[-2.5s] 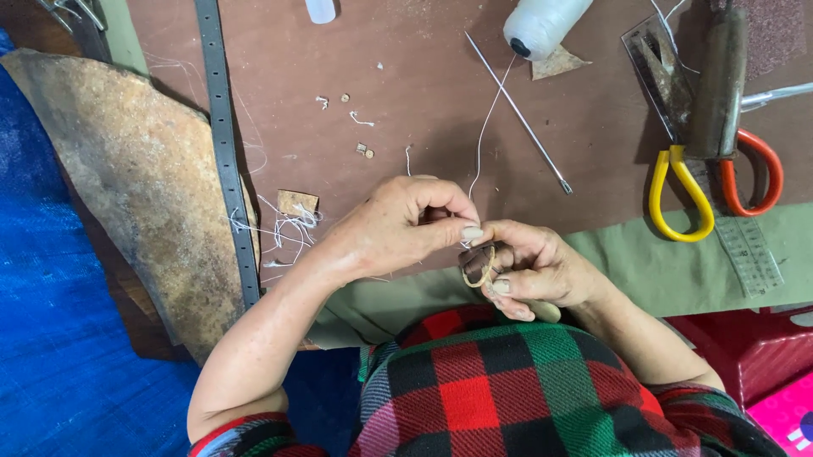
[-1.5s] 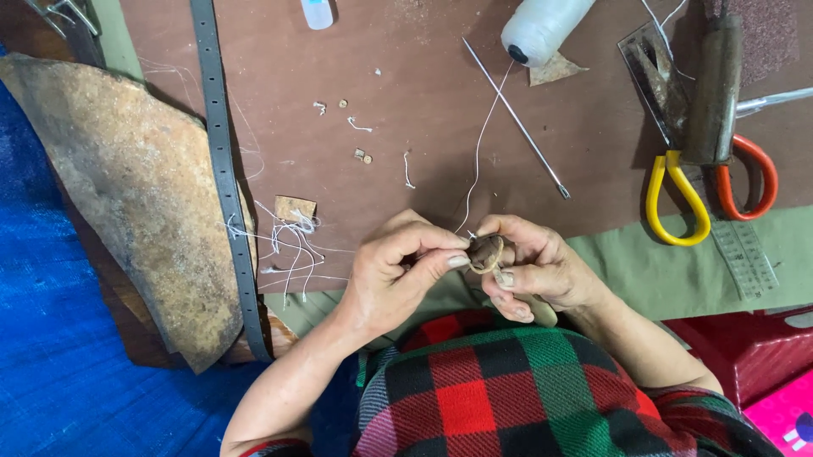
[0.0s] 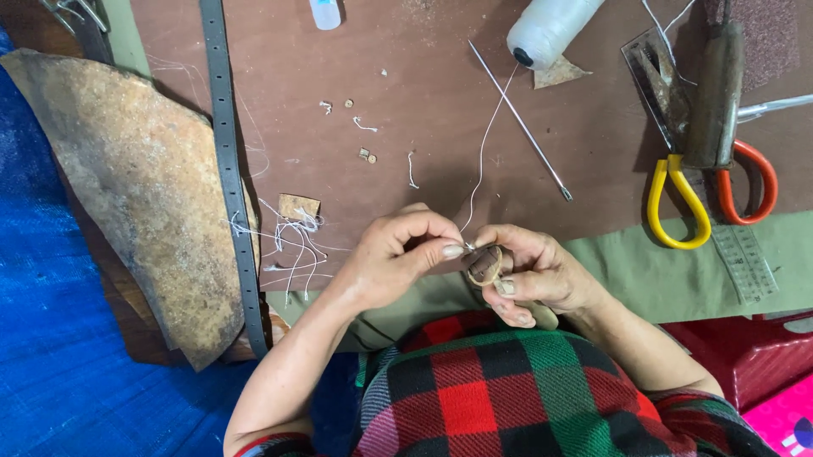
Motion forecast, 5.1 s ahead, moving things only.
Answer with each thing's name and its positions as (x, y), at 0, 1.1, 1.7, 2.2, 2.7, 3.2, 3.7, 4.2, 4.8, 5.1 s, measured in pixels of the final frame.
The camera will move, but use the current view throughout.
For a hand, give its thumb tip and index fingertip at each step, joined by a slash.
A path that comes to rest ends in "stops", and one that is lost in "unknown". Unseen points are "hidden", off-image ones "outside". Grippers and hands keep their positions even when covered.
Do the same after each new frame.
small curled leather piece: (484, 264) (485, 254) (496, 242) (505, 214) (490, 213) (481, 226) (464, 235) (465, 236) (463, 247) (464, 249)
wooden-handled awl: (536, 311) (537, 306) (535, 299) (532, 275) (522, 276) (518, 292) (504, 301) (504, 303) (506, 317) (509, 318)
white thread from spool: (481, 168) (480, 165) (479, 165) (481, 168) (478, 173) (475, 182) (476, 181) (468, 189) stops
left hand: (459, 245)/(460, 242) (457, 237)/(460, 239) (459, 218)/(462, 214) (452, 228)/(454, 224) (446, 250)/(449, 244) (457, 282)/(458, 276) (462, 272)/(462, 269) (399, 246)/(364, 202) (449, 242)/(439, 229) (448, 239)/(439, 225)
right hand: (499, 291)/(471, 241) (499, 280)/(473, 231) (511, 275)/(486, 222) (517, 254)/(498, 199) (508, 254)/(486, 201) (502, 265)/(478, 213) (484, 274)/(459, 223) (484, 276)/(461, 222) (485, 288)/(462, 231) (485, 290)/(463, 232)

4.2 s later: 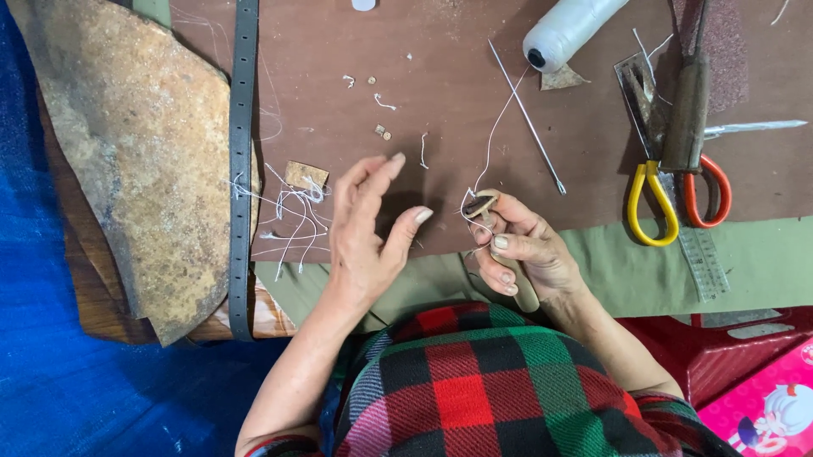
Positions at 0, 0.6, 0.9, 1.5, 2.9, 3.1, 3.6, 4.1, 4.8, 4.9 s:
small curled leather piece: (479, 206) (478, 215) (478, 217) (478, 223) (466, 191) (455, 164) (448, 141) (448, 147) (454, 153) (456, 154)
wooden-handled awl: (512, 269) (514, 281) (516, 282) (518, 283) (501, 260) (504, 239) (487, 210) (482, 204) (483, 213) (484, 215)
white thread from spool: (486, 161) (488, 155) (488, 155) (488, 157) (493, 147) (497, 133) stops
left hand: (421, 204)/(397, 155) (465, 209)/(456, 197) (463, 207)/(456, 194) (460, 208)/(458, 197) (459, 200)/(456, 188) (452, 175)/(446, 165) (444, 156)/(438, 145) (445, 157)/(438, 148) (451, 162)/(444, 153) (451, 163)/(446, 153)
right hand: (494, 244)/(477, 192) (495, 255)/(478, 199) (495, 257)/(479, 200) (495, 259)/(478, 202) (486, 231)/(477, 178) (507, 207)/(485, 160) (492, 193)/(476, 196) (484, 208)/(470, 186) (487, 214)/(469, 204) (482, 221)/(474, 196)

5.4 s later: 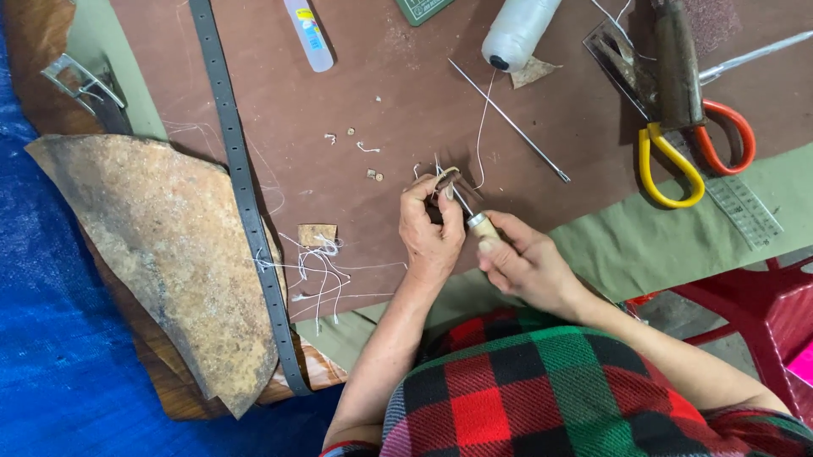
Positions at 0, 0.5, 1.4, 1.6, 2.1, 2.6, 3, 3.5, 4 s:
small curled leather piece: (446, 180) (448, 199) (459, 218) (459, 215) (458, 214) (465, 226) (471, 226) (495, 198) (484, 198)
wooden-handled awl: (486, 232) (487, 240) (486, 239) (488, 249) (492, 256) (501, 256) (512, 260) (515, 243) (516, 255)
white thread from spool: (479, 150) (478, 148) (473, 149) (475, 148) (473, 150) (474, 149) (442, 154) (444, 157) (443, 162)
left hand: (443, 189)/(436, 183) (447, 199)/(439, 193) (455, 216)/(447, 207) (454, 213)/(448, 205) (451, 213)/(447, 206) (441, 217)/(439, 209) (410, 227)/(407, 217) (434, 246)/(435, 234) (413, 242)/(415, 229)
right hand: (485, 240)/(472, 220) (480, 256)/(473, 230) (476, 254)/(474, 225) (478, 249)/(464, 236) (488, 250)/(466, 249) (497, 256)/(470, 244) (505, 260)/(480, 253) (498, 263)/(484, 230) (513, 237)/(480, 236)

